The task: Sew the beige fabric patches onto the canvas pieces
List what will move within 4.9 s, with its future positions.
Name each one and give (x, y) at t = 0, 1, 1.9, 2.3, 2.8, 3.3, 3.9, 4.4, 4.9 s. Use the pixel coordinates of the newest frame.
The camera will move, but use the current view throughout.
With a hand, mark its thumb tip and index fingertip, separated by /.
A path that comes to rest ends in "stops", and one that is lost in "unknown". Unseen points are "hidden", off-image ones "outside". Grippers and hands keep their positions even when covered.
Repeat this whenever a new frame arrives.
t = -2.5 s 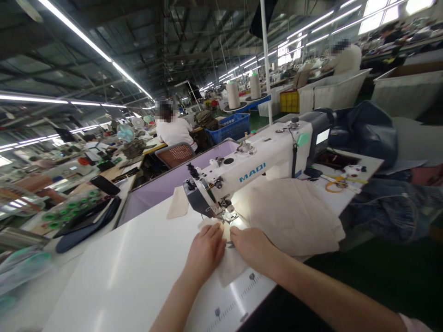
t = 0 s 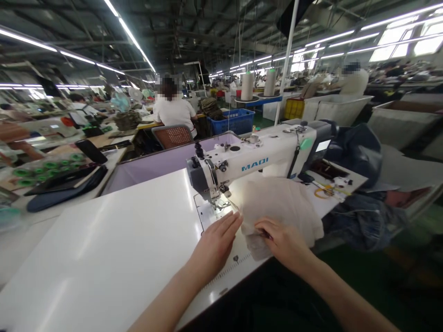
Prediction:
beige fabric piece: (267, 214) (201, 268) (188, 249) (190, 247) (190, 247) (191, 246) (192, 248) (192, 253) (198, 247)
small dark thread snips: (262, 233) (242, 272) (223, 238) (222, 237) (221, 236) (222, 238) (221, 239) stops
left hand: (230, 236)/(245, 219) (175, 313)/(188, 300) (168, 255)/(162, 271) (168, 252)/(162, 268) (168, 251)/(162, 268) (168, 251)/(163, 267) (167, 251)/(161, 266) (161, 259)/(154, 273) (168, 258)/(177, 259)
right hand: (266, 234)/(255, 233) (244, 277)/(233, 279) (219, 242)/(214, 242) (222, 241)/(213, 239) (220, 239)/(213, 235) (223, 240)/(214, 237) (222, 241)/(217, 242) (223, 241)/(218, 241) (223, 241)/(221, 239)

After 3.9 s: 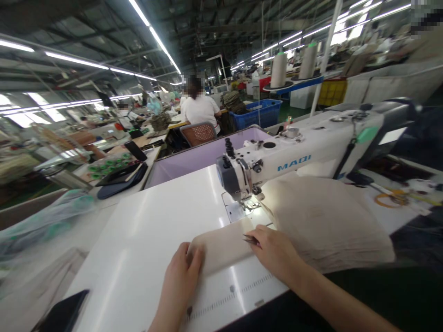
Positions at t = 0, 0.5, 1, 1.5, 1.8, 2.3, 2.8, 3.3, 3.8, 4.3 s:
beige fabric piece: (223, 245) (223, 251) (228, 245) (237, 223) (237, 221) (237, 220) (238, 220) (235, 213) (231, 203) (229, 200)
small dark thread snips: (252, 240) (253, 243) (252, 242) (254, 247) (252, 242) (252, 241) (251, 238) (253, 241) (248, 226) (249, 242)
left hand: (200, 246)/(195, 259) (195, 252)/(190, 265) (201, 251)/(208, 253) (237, 210)/(236, 206) (237, 206)/(235, 206) (236, 206)/(234, 205) (236, 204)/(234, 206) (246, 240)/(255, 230) (239, 223)/(248, 217) (237, 216)/(244, 208)
right hand: (253, 242)/(248, 243) (254, 242)/(248, 241) (254, 242)/(251, 240) (257, 247)/(251, 238) (253, 243)/(251, 237) (253, 242)/(252, 237) (254, 239)/(252, 234) (261, 239)/(253, 234) (253, 224)/(249, 221) (254, 242)/(249, 233)

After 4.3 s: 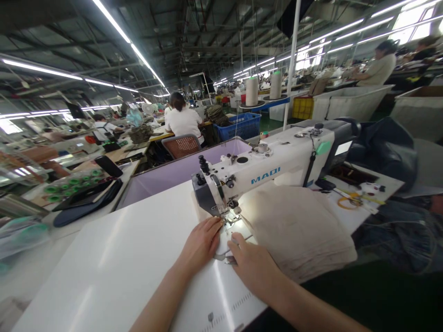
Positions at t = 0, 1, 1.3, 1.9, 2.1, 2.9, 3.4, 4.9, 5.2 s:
beige fabric piece: (210, 216) (197, 256) (196, 247) (190, 233) (189, 234) (189, 234) (186, 237) (193, 257) (193, 253)
small dark thread snips: (230, 260) (236, 259) (232, 248) (230, 242) (231, 251) (231, 252) (235, 252) (237, 260) (236, 257)
left hand: (218, 233)/(226, 224) (229, 263)/(239, 245) (228, 253)/(234, 241) (222, 230)/(226, 226) (222, 230)/(226, 224) (220, 233)/(226, 223) (203, 230)/(216, 226) (230, 244)/(229, 229) (228, 240)/(229, 226)
right hand: (236, 259)/(231, 250) (245, 255)/(237, 253) (240, 243)/(235, 245) (237, 238)/(232, 239) (238, 245)/(233, 244) (238, 246)/(233, 246) (241, 250)/(230, 243) (245, 255)/(237, 257) (243, 252)/(235, 252)

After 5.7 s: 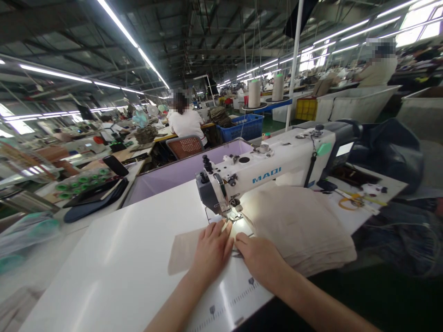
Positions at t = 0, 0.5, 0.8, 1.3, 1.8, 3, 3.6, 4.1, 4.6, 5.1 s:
beige fabric piece: (197, 249) (198, 248) (200, 245) (198, 231) (194, 225) (234, 271) (229, 253) (224, 238) (208, 226) (202, 229)
small dark thread snips: (237, 254) (238, 255) (238, 258) (232, 242) (232, 249) (235, 248) (258, 243) (277, 238) (286, 228) (292, 218)
left hand: (230, 238)/(232, 225) (230, 248)/(234, 232) (231, 258)/(239, 243) (225, 240)/(232, 231) (223, 230)/(228, 221) (228, 252)/(237, 243) (226, 238)/(230, 231) (239, 270)/(238, 242) (239, 244)/(241, 239) (255, 249)/(266, 247)
right hand: (244, 249)/(238, 250) (244, 249)/(238, 250) (249, 253)/(238, 249) (240, 237)/(234, 239) (240, 245)/(233, 243) (243, 245)/(237, 247) unknown

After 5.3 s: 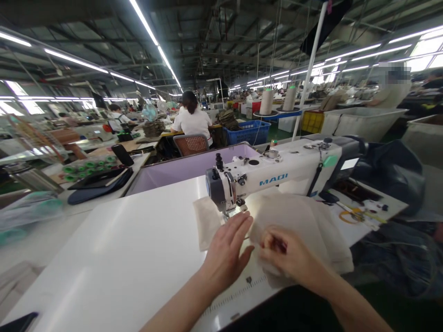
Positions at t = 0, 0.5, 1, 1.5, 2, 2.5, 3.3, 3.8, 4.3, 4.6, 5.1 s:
beige fabric piece: (285, 235) (222, 285) (220, 288) (217, 257) (210, 264) (211, 262) (211, 261) (214, 268) (215, 268) (216, 269) (218, 244)
small dark thread snips: (276, 243) (260, 315) (263, 317) (255, 261) (244, 255) (246, 257) (244, 254) (246, 261) (248, 262) (247, 265) (236, 268)
left hand: (243, 245)/(254, 223) (183, 294)/(207, 282) (183, 316)/(205, 300) (192, 266)/(182, 287) (193, 264)/(188, 276) (194, 263)/(187, 280) (193, 263)/(188, 280) (184, 262)/(176, 279) (183, 268)/(175, 281) (180, 267)/(181, 265) (212, 234)/(211, 222)
right hand: (260, 251)/(271, 256) (267, 320)/(239, 285) (259, 322)/(245, 310) (245, 258)/(249, 239) (239, 256)/(237, 263) (243, 259)/(237, 258) (242, 255)/(240, 260) (246, 261)/(242, 266) (248, 263)/(242, 266) (247, 262)/(244, 266) (240, 268)/(235, 263)

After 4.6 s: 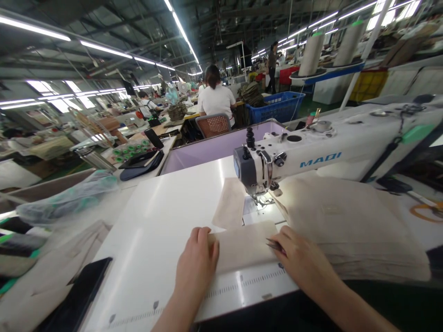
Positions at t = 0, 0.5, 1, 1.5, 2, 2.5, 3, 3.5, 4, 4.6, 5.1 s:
beige fabric piece: (244, 246) (245, 224) (249, 213) (248, 213) (249, 212) (248, 205) (244, 196) (242, 191) (229, 227) (228, 226) (225, 214)
small dark thread snips: (276, 246) (264, 248) (262, 237) (262, 234) (260, 232) (262, 233) (258, 220) (258, 231) (268, 232) (266, 234) (259, 221)
left hand: (210, 240)/(211, 238) (238, 214)/(237, 202) (247, 197)/(245, 196) (246, 196)/(247, 194) (245, 195)/(245, 194) (257, 230)/(268, 224) (252, 216)/(259, 211) (249, 208)/(256, 202) (265, 242)/(269, 231) (261, 241)/(268, 225) (254, 225)/(259, 216)
right hand: (277, 244)/(272, 247) (269, 249)/(263, 244) (265, 239)/(259, 228) (265, 238)/(260, 228) (264, 232)/(262, 226) (270, 233)/(262, 225) (266, 219)/(259, 216) (266, 229)/(258, 223) (275, 232)/(265, 227) (275, 235)/(267, 232) (268, 219)/(262, 221)

